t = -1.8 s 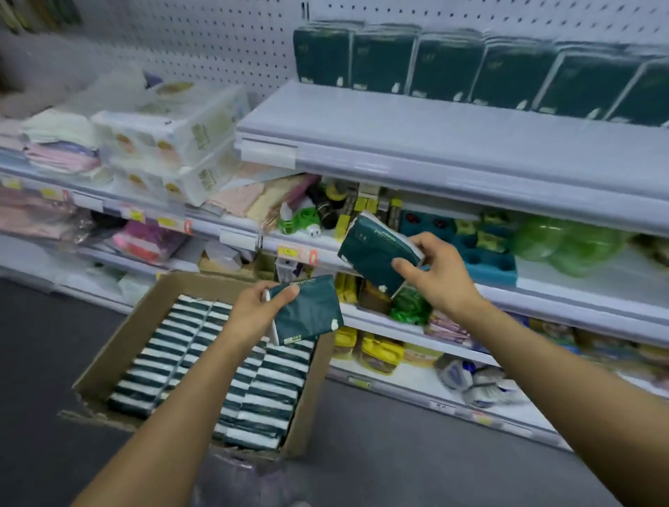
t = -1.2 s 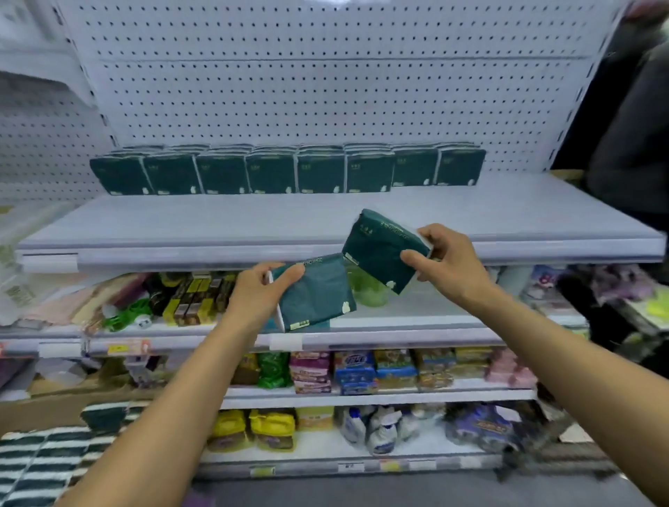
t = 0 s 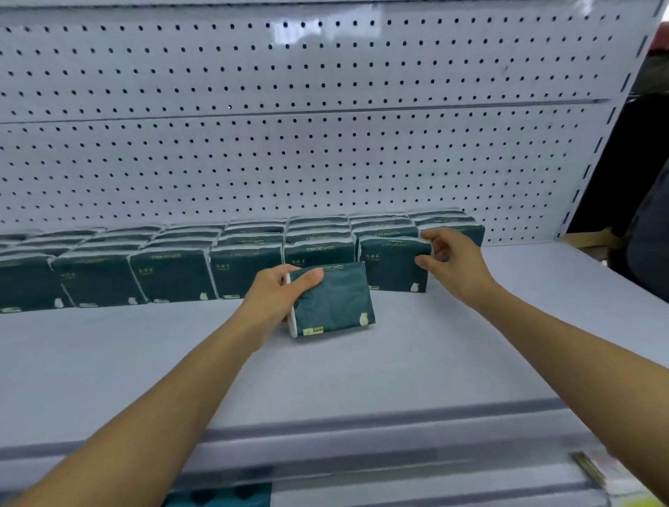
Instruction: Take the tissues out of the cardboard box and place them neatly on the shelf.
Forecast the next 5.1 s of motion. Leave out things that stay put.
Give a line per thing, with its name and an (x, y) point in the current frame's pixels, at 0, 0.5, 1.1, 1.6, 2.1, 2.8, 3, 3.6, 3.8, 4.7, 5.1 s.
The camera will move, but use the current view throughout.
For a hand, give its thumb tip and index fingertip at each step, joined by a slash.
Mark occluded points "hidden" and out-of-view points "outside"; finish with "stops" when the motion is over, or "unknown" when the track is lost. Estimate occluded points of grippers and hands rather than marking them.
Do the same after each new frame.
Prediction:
dark green tissue pack: (331, 299) (356, 298) (474, 271) (450, 260) (438, 258) (438, 258) hidden hidden hidden hidden hidden
left hand: (322, 270)/(316, 276) (351, 268)/(344, 271) (404, 277)/(397, 220) (388, 283)/(389, 230) (414, 274)/(393, 217) outside outside outside outside outside outside
right hand: (419, 256)/(420, 236) (405, 257)/(414, 233) (493, 266)/(500, 248) (465, 254)/(485, 220) (464, 252)/(482, 213) outside/(101, 488) outside outside outside outside outside

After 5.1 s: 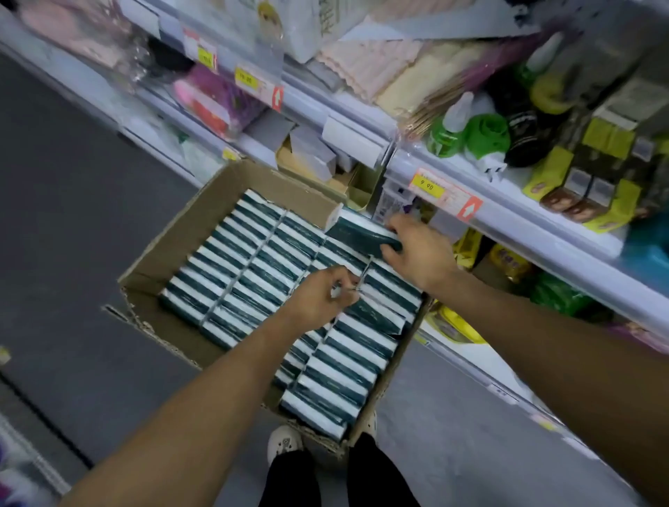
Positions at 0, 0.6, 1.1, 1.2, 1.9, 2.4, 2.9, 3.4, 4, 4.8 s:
dark green tissue pack: (363, 233) (391, 217) outside hidden outside outside stops
dark green tissue pack: (374, 312) (282, 265) (343, 64) outside outside outside outside outside outside outside
left hand: (357, 292)/(346, 298) (266, 152)/(235, 219) outside outside unknown
right hand: (383, 243)/(388, 226) (427, 208)/(426, 171) unknown

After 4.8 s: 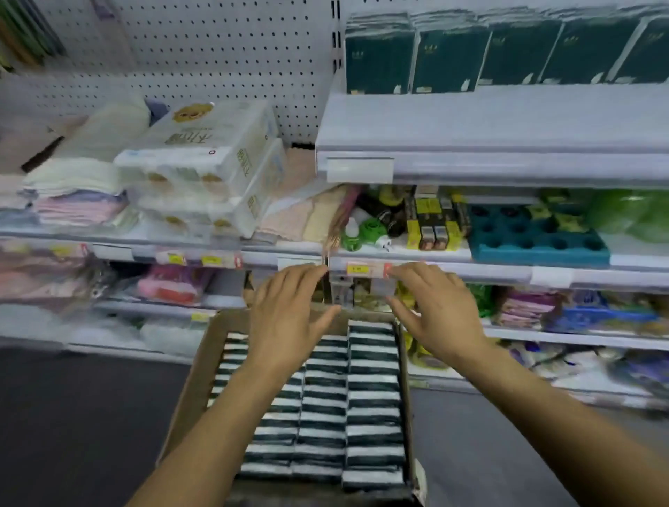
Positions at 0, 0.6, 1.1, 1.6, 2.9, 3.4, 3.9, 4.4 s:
dark green tissue pack: hidden (372, 381) (372, 381) (373, 377) (488, 141) (548, 72) (549, 65) (522, 57)
dark green tissue pack: hidden (372, 397) (372, 397) (370, 397) (371, 171) (459, 84) (488, 81) (491, 77)
left hand: (336, 303)/(323, 269) (342, 397)/(336, 387) (358, 408)/(349, 395) (353, 405)/(352, 392) (327, 117)/(340, 129) (415, 43)/(428, 54) (446, 50)/(457, 58) (446, 54)/(456, 60)
right hand: (390, 295)/(391, 274) (394, 380)/(393, 378) (389, 387)/(393, 377) (388, 376)/(386, 369) (540, 121)/(529, 110) (578, 45)/(560, 46) (562, 69)/(565, 38) (536, 58)/(541, 28)

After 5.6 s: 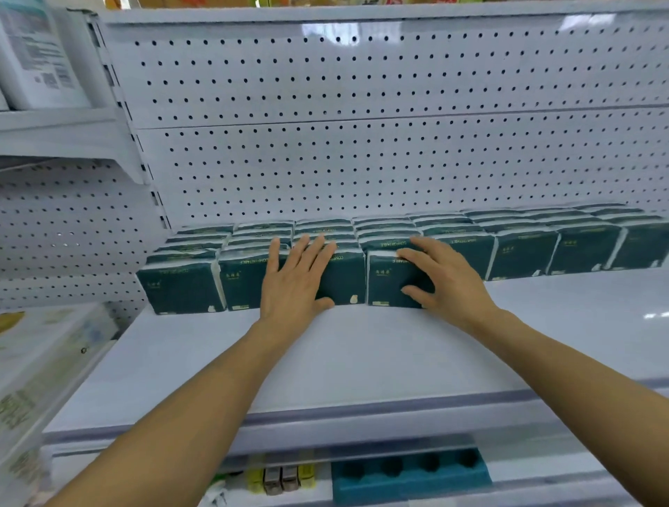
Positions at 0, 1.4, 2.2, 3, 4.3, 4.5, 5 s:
dark green tissue pack: hidden hidden outside outside (552, 328) (499, 296) (456, 270)
dark green tissue pack: hidden outside outside outside (608, 438) (517, 358) (464, 311)
left hand: (337, 292)/(329, 234) outside outside outside (471, 348)/(449, 326) (431, 310)/(418, 293) (408, 291)/(393, 274)
right hand: (408, 290)/(404, 253) outside outside outside (596, 331)/(587, 300) (533, 292)/(523, 269) (481, 263)/(476, 242)

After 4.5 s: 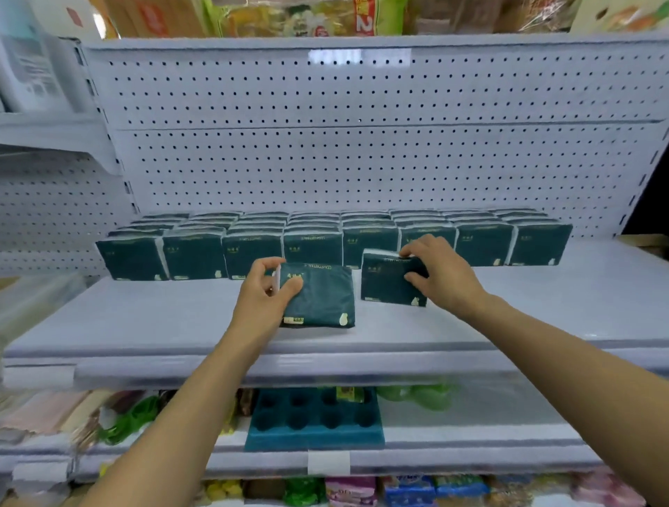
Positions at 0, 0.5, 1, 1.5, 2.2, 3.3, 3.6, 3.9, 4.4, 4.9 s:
dark green tissue pack: (394, 278) (371, 256) (375, 252) stops
dark green tissue pack: (317, 296) (316, 277) (395, 270) (440, 260) (428, 252) hidden hidden hidden hidden hidden
left hand: (300, 274)/(290, 260) (299, 264)/(292, 251) (370, 255)/(365, 237) (367, 271)/(373, 238) (372, 274)/(375, 238) outside/(83, 473) outside outside outside outside
right hand: (408, 272)/(403, 253) (384, 251)/(381, 233) (395, 276)/(387, 246) (448, 263)/(443, 240) (432, 267)/(434, 237) (189, 483)/(178, 427) outside outside outside outside

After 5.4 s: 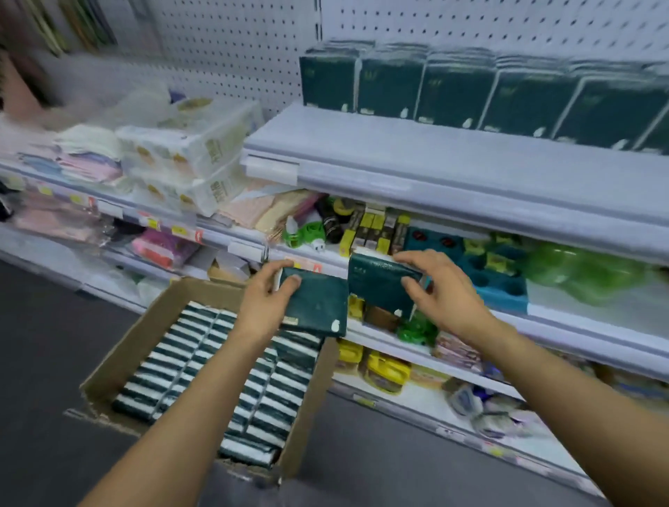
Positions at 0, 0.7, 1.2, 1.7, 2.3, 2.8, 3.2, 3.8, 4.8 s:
dark green tissue pack: (384, 283) outside outside outside outside outside outside outside hidden
dark green tissue pack: (313, 302) outside outside outside outside outside outside outside hidden
left hand: (298, 276)/(296, 263) outside outside outside outside outside outside outside (236, 396)/(225, 362)
right hand: (404, 278)/(395, 258) outside outside outside outside outside outside outside (297, 374)/(291, 351)

